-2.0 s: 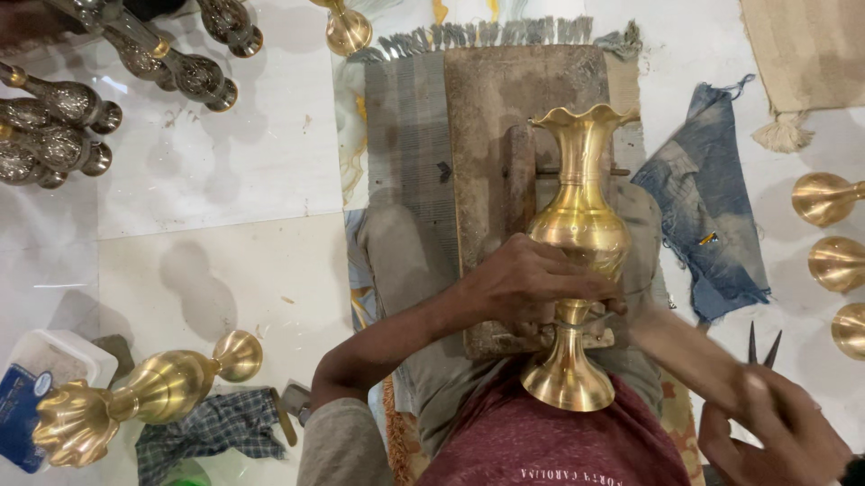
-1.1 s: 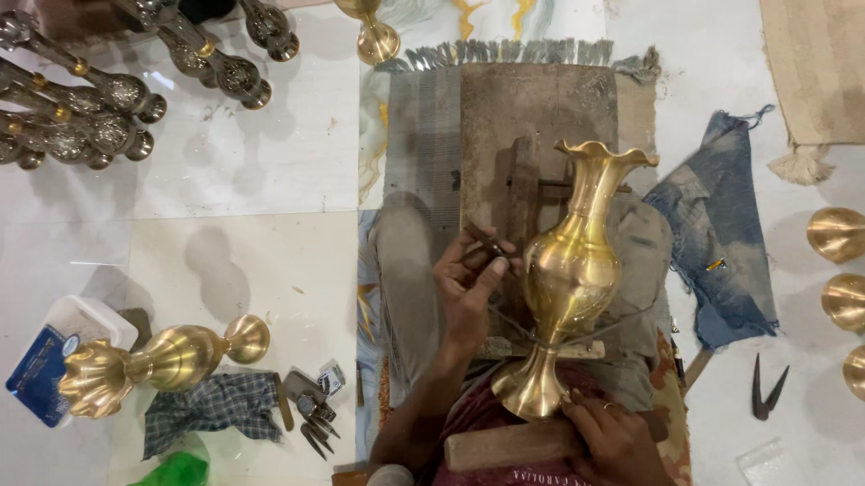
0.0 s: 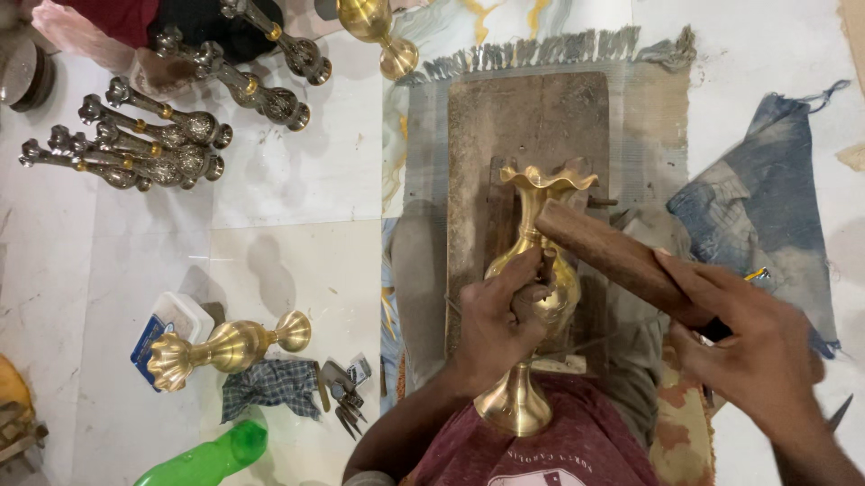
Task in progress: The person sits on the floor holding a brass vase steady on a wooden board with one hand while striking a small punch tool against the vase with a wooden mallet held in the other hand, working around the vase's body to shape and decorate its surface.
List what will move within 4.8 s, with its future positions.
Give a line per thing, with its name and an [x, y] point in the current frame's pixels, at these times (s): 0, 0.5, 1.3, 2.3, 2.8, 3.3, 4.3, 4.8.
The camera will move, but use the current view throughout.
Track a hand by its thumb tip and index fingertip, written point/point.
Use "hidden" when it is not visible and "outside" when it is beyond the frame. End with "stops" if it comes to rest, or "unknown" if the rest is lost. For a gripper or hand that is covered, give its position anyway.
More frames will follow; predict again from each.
wooden stick mallet: [630, 266] [667, 255] [668, 330] [654, 337] [641, 316] [712, 268] [634, 247] [686, 228]
small metal punch: [545, 262] [561, 272] [591, 284] [566, 260] [581, 277] [570, 268] [538, 276] [557, 287]
left hand: [530, 295]/[534, 245] [556, 304]/[571, 250] [563, 290]/[616, 268] [540, 283]/[573, 237] [540, 285]/[595, 252] [540, 300]/[573, 250] [542, 297]/[537, 263] [527, 317]/[550, 269]
right hand: [679, 332]/[673, 257] [750, 302]/[719, 230] [675, 381]/[711, 326] [634, 387]/[672, 339] [636, 372]/[662, 316] [732, 331]/[721, 256] [734, 282]/[662, 227] [722, 295]/[724, 219]

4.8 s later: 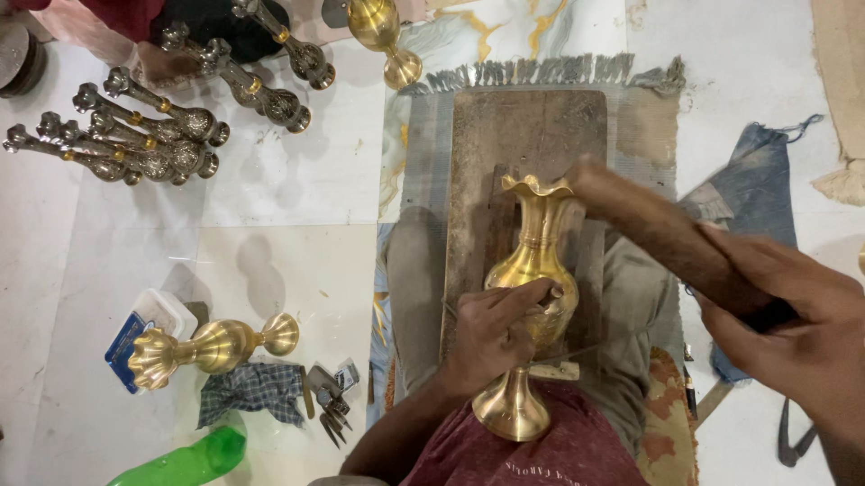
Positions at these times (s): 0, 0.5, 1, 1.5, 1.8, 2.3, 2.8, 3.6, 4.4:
wooden stick mallet: [676, 243] [628, 333] [613, 296] [649, 285] [669, 286] [649, 296] [711, 325] [677, 390] [649, 406]
small metal punch: [551, 296] [506, 261] [522, 270] [537, 287] [547, 298] [547, 298] [573, 307] [586, 320] [572, 271]
left hand: [520, 325]/[545, 277] [509, 276]/[502, 240] [522, 291]/[530, 250] [521, 303]/[534, 262] [520, 335]/[542, 275] [529, 339]/[543, 288] [531, 335]/[571, 290] [540, 327]/[596, 302] [563, 289]/[597, 254]
right hand: [709, 309]/[712, 235] [671, 374]/[672, 313] [624, 364]/[631, 301] [664, 349]/[680, 285] [696, 341]/[707, 272] [721, 352]/[695, 277] [713, 383]/[732, 311] [687, 436]/[717, 399] [627, 433]/[678, 412]

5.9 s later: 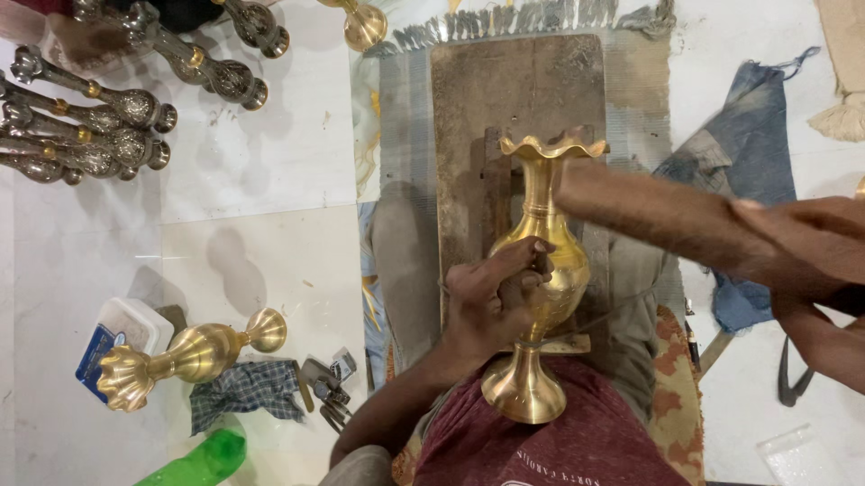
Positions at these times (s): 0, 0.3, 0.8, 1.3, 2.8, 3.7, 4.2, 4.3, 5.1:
brass vase with fluted rim: [539, 271] [539, 270] [543, 266] [541, 267] [548, 263] [552, 266] [555, 266] stops
wooden stick mallet: [703, 229] [672, 207] [636, 282] [692, 298] [745, 428] [668, 301] [689, 265] [701, 242] [608, 230]
small metal punch: [542, 257] [535, 262] hidden hidden [603, 310] [575, 256] [547, 262] [564, 251] [527, 273]
left hand: [537, 275]/[546, 236] [524, 280]/[532, 244] [514, 293]/[521, 282] [536, 294]/[545, 275] [563, 292]/[616, 305] [558, 271]/[577, 234] [558, 272]/[570, 236] [553, 274]/[562, 235] [528, 279]/[539, 260]
right hand: [773, 285]/[745, 203] [785, 269]/[702, 205] [759, 312]/[648, 261] [750, 343]/[723, 286] [667, 390]/[700, 376] [669, 353]/[693, 295] [783, 315]/[738, 238] [792, 299]/[744, 223] [737, 255]/[615, 202]

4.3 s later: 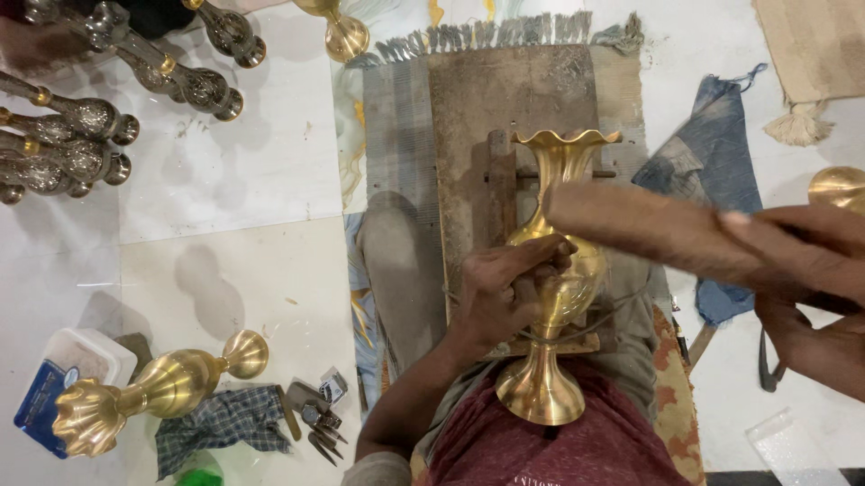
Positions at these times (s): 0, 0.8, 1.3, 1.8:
wooden stick mallet: [689, 239] [608, 229] [694, 210] [737, 312]
small metal punch: [562, 252] [526, 276] [562, 266] [600, 281]
left hand: [552, 276]/[561, 237] [527, 282]/[538, 263] [538, 283]/[558, 248] [575, 302]/[595, 269]
right hand: [774, 288]/[730, 218] [730, 247]/[617, 200] [764, 281]/[685, 220] [743, 374]/[739, 326]

